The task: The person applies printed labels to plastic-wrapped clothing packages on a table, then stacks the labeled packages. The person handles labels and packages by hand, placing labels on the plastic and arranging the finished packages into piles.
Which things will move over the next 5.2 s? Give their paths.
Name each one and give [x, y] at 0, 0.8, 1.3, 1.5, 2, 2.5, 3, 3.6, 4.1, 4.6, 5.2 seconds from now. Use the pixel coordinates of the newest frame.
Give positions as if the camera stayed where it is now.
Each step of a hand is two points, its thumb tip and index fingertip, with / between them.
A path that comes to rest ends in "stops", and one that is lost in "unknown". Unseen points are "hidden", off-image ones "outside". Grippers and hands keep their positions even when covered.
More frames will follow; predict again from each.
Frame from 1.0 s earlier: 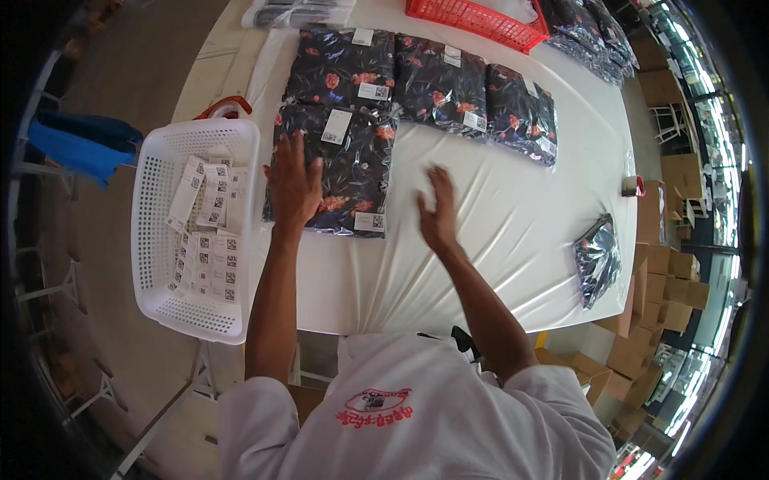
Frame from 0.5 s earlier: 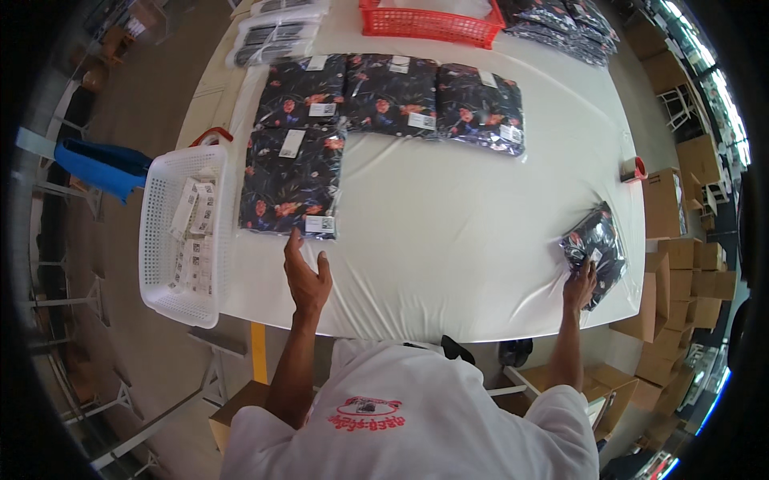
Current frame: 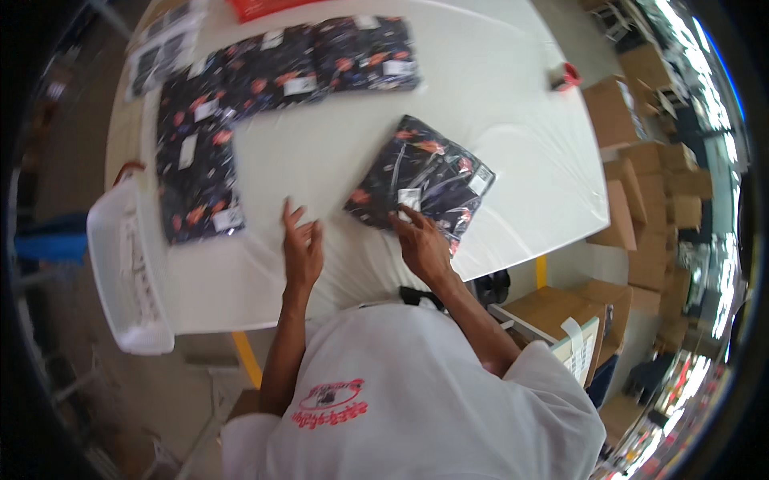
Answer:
plastic-wrapped dark floral garment package: [421, 184] [273, 169] [300, 212] [303, 214] [326, 199] [281, 161] [285, 156] hidden hidden hidden hidden
left hand: [313, 224]/[284, 203] [279, 228]/[260, 199] [283, 194]/[271, 169] [280, 221]/[262, 204] [328, 263]/[307, 227] [288, 213]/[266, 174] [282, 203]/[262, 163] [491, 264]/[519, 247] [592, 307]/[606, 300] [585, 324]/[579, 315] [585, 316]/[580, 309]
right hand: [415, 228]/[405, 210] [332, 181]/[351, 153] [361, 255]/[358, 251] [336, 183]/[339, 150] [378, 193]/[399, 168] [325, 159]/[345, 137] [347, 201]/[369, 180] [495, 362]/[496, 364] [458, 389]/[457, 405] [446, 396]/[446, 404] [448, 393]/[447, 402]

